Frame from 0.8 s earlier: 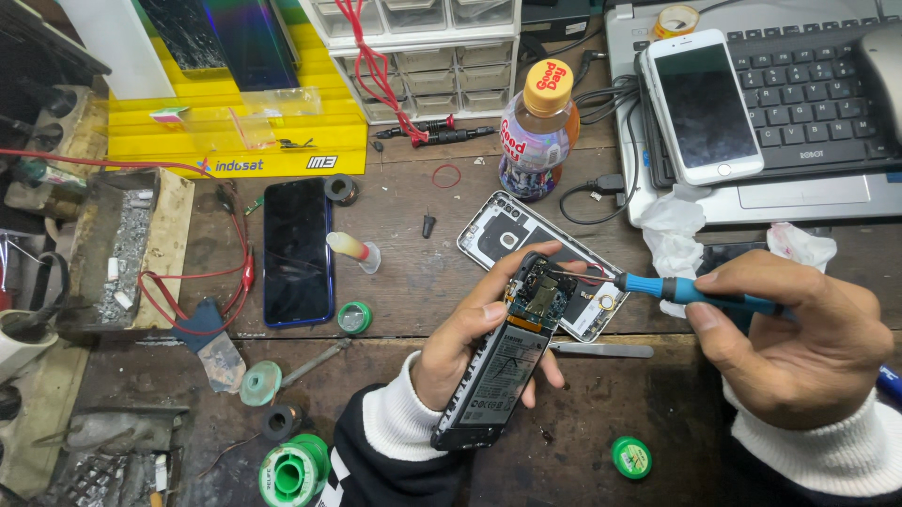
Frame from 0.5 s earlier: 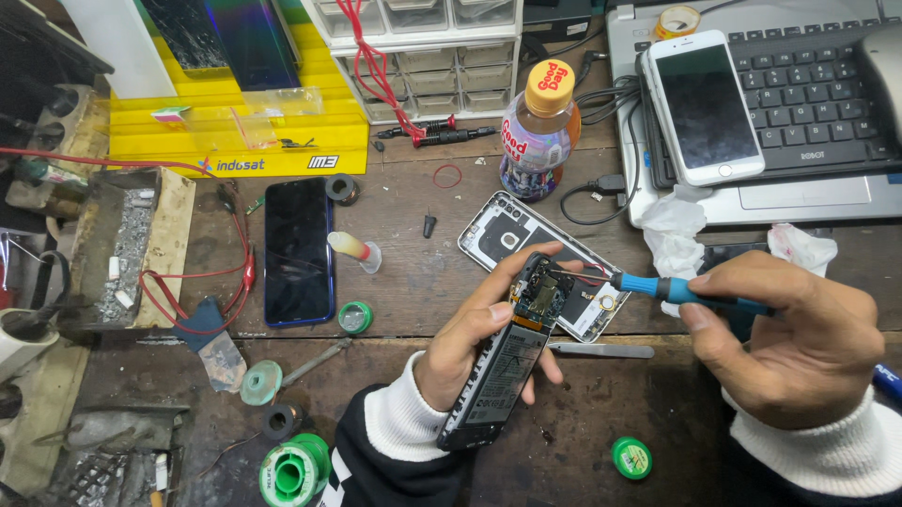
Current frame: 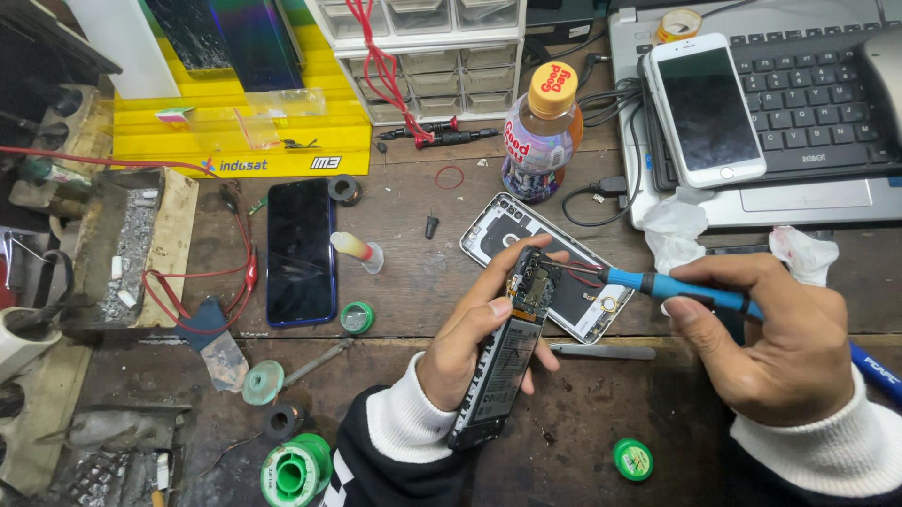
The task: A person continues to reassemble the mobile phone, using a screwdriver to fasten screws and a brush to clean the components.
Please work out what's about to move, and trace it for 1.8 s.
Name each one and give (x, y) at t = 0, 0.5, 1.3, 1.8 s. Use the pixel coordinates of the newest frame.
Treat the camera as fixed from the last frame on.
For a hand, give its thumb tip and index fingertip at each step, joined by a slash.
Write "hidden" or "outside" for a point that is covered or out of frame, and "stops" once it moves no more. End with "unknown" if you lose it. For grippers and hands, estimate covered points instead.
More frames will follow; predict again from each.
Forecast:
right hand: (680, 307)/(695, 276) (680, 296)/(677, 276) (671, 297)/(665, 279) (672, 301)/(665, 280)

